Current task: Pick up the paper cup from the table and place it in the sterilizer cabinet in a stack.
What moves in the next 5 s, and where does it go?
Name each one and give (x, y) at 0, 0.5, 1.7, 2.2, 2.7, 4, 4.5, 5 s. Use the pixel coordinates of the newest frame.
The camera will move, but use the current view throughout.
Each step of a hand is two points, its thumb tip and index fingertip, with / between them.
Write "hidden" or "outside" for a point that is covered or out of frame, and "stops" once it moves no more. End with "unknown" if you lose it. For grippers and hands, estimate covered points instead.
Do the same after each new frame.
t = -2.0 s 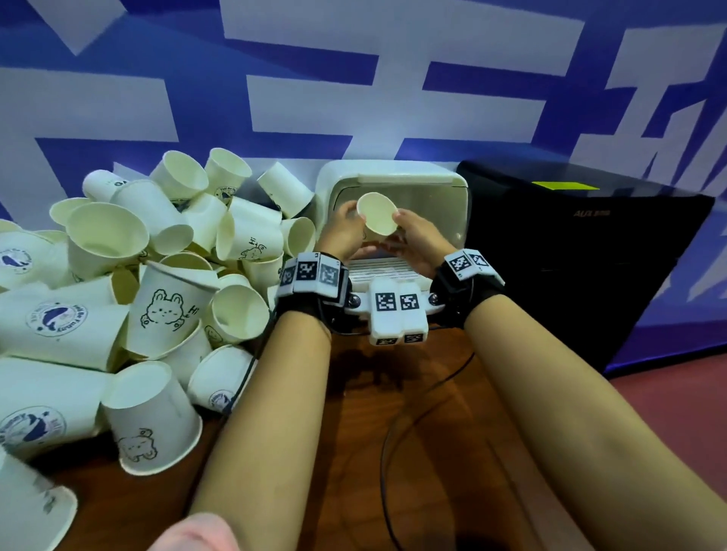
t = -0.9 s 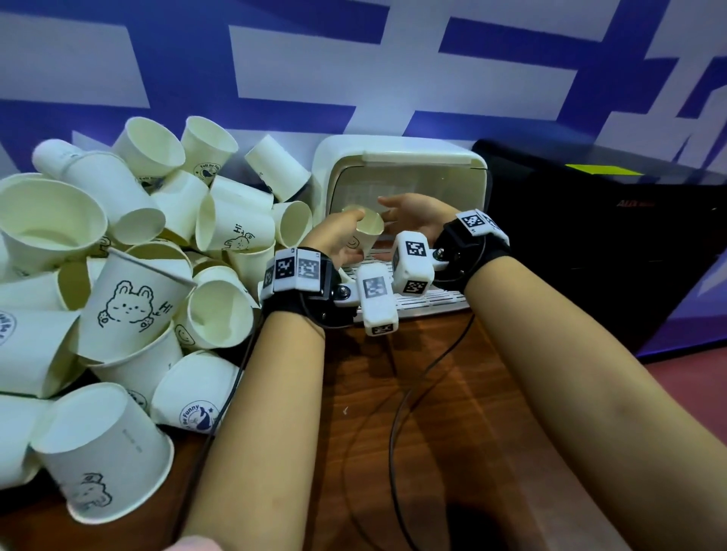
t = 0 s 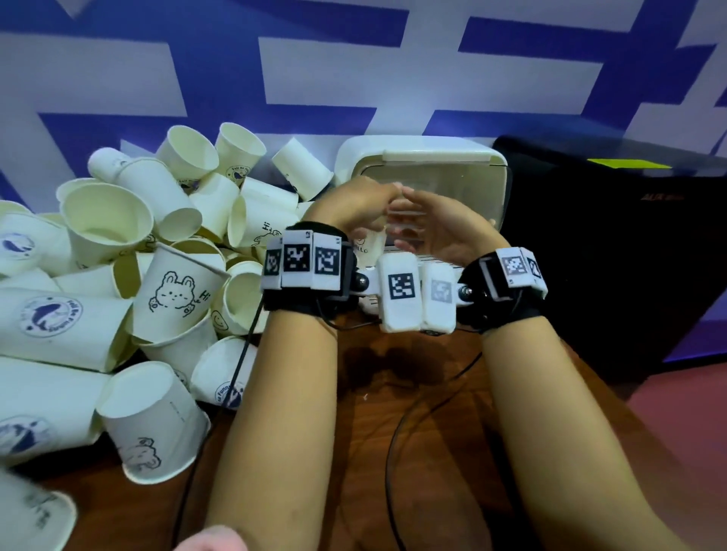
white paper cup with Hi bunny drawing: (176, 294) (176, 294) (195, 251) (327, 199) (413, 197) (390, 203) (384, 215) (387, 226)
left hand: (401, 181)/(403, 200) (343, 197)/(332, 216) (204, 219)/(192, 213) (338, 180)/(320, 175) (415, 186)/(402, 174) (391, 205)/(379, 184) (392, 214)/(373, 194) (393, 224)/(389, 233)
right hand: (399, 191)/(388, 212) (337, 195)/(328, 207) (228, 235)/(223, 226) (351, 187)/(352, 177) (435, 207)/(428, 177) (403, 217)/(402, 190) (399, 217)/(401, 203) (394, 225)/(388, 233)

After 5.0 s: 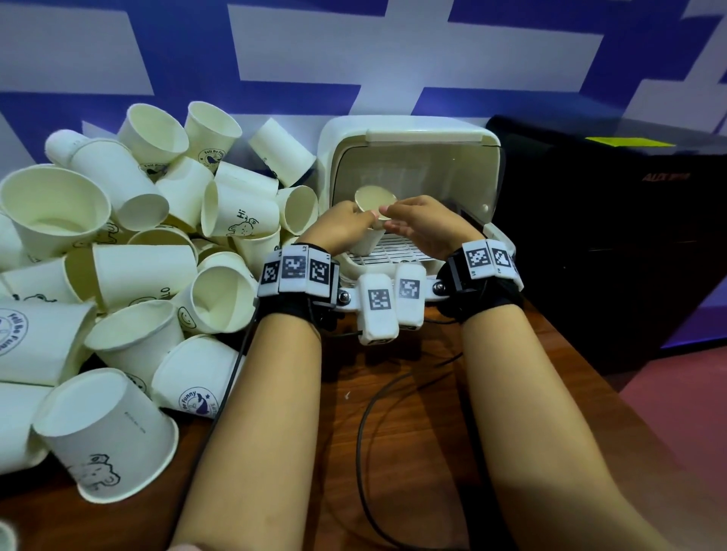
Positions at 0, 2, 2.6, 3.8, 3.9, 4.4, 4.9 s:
white paper cup with Hi bunny drawing: (373, 212) (349, 206) (349, 206) hidden hidden hidden hidden
white paper cup with small print: (216, 299) hidden hidden (368, 189) (377, 186) (377, 184) (373, 194)
left hand: (378, 210)/(375, 220) (212, 264)/(210, 265) (199, 269)/(196, 270) (339, 158)/(346, 147) (349, 161)/(357, 150) (363, 173)/(365, 159) (353, 175)/(357, 167)
right hand: (380, 211)/(374, 220) (249, 282)/(244, 269) (245, 282)/(247, 270) (385, 162)/(389, 159) (392, 162)/(398, 158) (396, 175)/(403, 165) (387, 182)/(395, 173)

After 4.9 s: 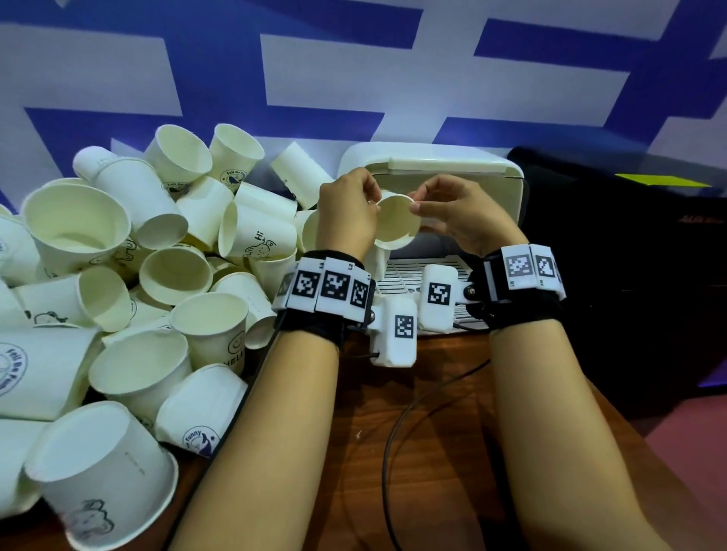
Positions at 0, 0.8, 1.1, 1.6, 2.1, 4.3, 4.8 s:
white paper cup with small print: (393, 222) (388, 242) (387, 243) (385, 245) (385, 239) (366, 233) hidden
white paper cup with HELLO smiley: (211, 329) (211, 329) (211, 329) (211, 329) (211, 329) hidden (249, 246)
left hand: (374, 201)/(378, 194) (357, 214)/(372, 208) (363, 230)/(366, 219) (370, 241)/(364, 232) (393, 235)/(388, 236) (210, 290)/(194, 282) (240, 206)/(237, 212)
right hand: (408, 210)/(417, 202) (412, 237)/(407, 228) (411, 253)/(407, 239) (404, 256)/(400, 247) (399, 246)/(398, 239) (246, 317)/(261, 327) (272, 219)/(274, 231)

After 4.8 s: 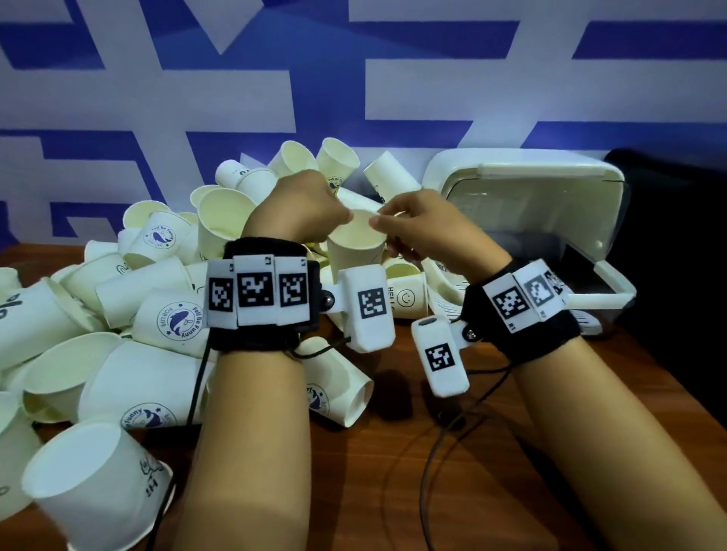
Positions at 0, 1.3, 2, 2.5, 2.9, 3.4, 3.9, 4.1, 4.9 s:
white paper cup with HELLO smiley: (356, 241) (490, 210) (476, 220) (471, 241) (468, 243) (467, 239) (465, 235) stops
left hand: (349, 207)/(344, 212) (468, 210)/(478, 190) (461, 213)/(468, 186) (459, 239)/(454, 223) (455, 248)/(452, 235) (477, 246)/(466, 231) (459, 243)/(457, 235) (443, 234)/(446, 228) (356, 212)/(348, 211)
right hand: (374, 218)/(375, 228) (509, 210)/(512, 197) (502, 208)/(490, 209) (493, 245)/(485, 226) (489, 248)/(481, 229) (480, 250)/(480, 237) (477, 243)/(485, 228) (475, 234)/(483, 221) (376, 229)/(376, 210)

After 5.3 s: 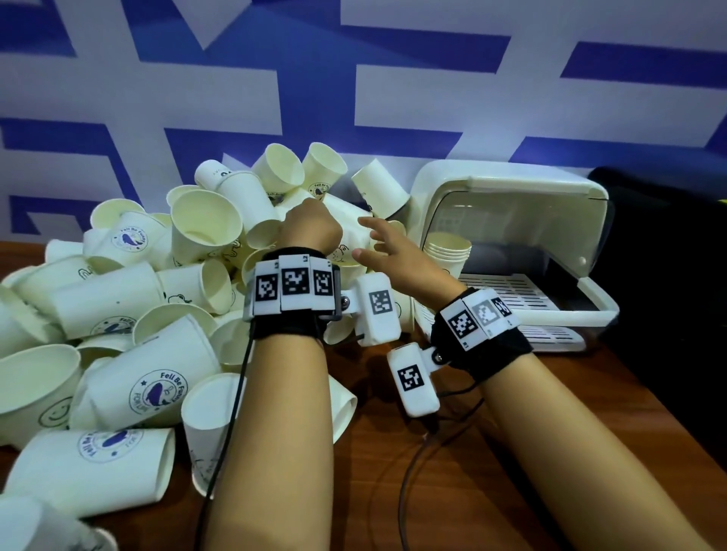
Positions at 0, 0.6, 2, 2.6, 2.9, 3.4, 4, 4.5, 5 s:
white paper cup with Hi bunny drawing: (346, 225) (358, 223) (487, 202) (482, 220) (474, 221) (467, 227) (462, 227) (455, 242) (449, 245)
left hand: (327, 224)/(323, 222) (345, 187)/(346, 185) (464, 209)/(453, 185) (452, 222)/(454, 199) (450, 225)/(456, 204) (452, 232)/(449, 203) (451, 233)/(445, 220) (447, 251)/(438, 250) (439, 257)/(438, 257)
right hand: (355, 248)/(362, 218) (357, 243)/(368, 216) (506, 201)/(491, 193) (498, 197)/(488, 199) (492, 201)/(485, 204) (484, 222)/(474, 216) (484, 224)/(474, 230) (474, 243)/(469, 245) (469, 254)/(469, 247)

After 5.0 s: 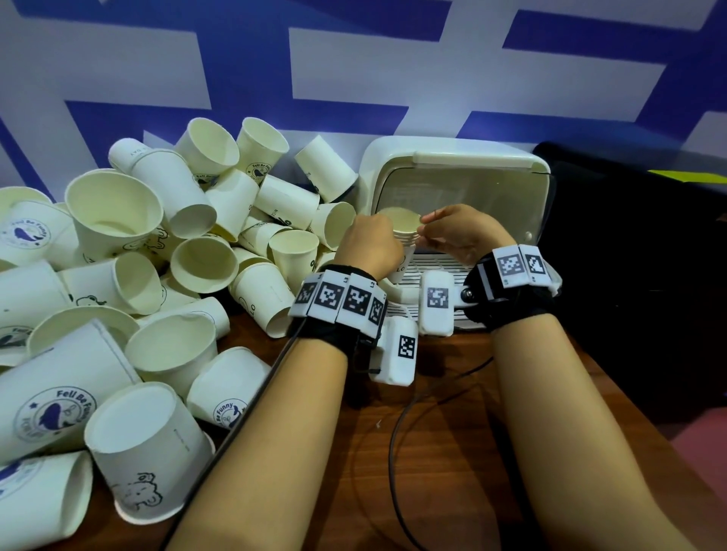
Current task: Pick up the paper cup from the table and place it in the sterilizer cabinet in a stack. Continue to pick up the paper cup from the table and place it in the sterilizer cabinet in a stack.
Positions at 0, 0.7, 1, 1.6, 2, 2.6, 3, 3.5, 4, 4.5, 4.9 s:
large white paper cup with blue whale logo: (52, 395) (52, 395) (52, 395) (52, 395) (52, 395) (52, 395) (52, 395) (52, 395) (52, 395) (21, 456) outside
left hand: (389, 238)/(388, 238) (407, 245)/(413, 234) (405, 241)/(408, 224) (409, 197)/(417, 174) (404, 142)/(415, 127) (63, 128)/(107, 91) outside outside outside outside outside
right hand: (419, 233)/(420, 226) (410, 229)/(407, 239) (405, 232)/(402, 228) (400, 215)/(394, 199) (376, 181)/(353, 157) (46, 273)/(53, 257) outside outside outside outside outside

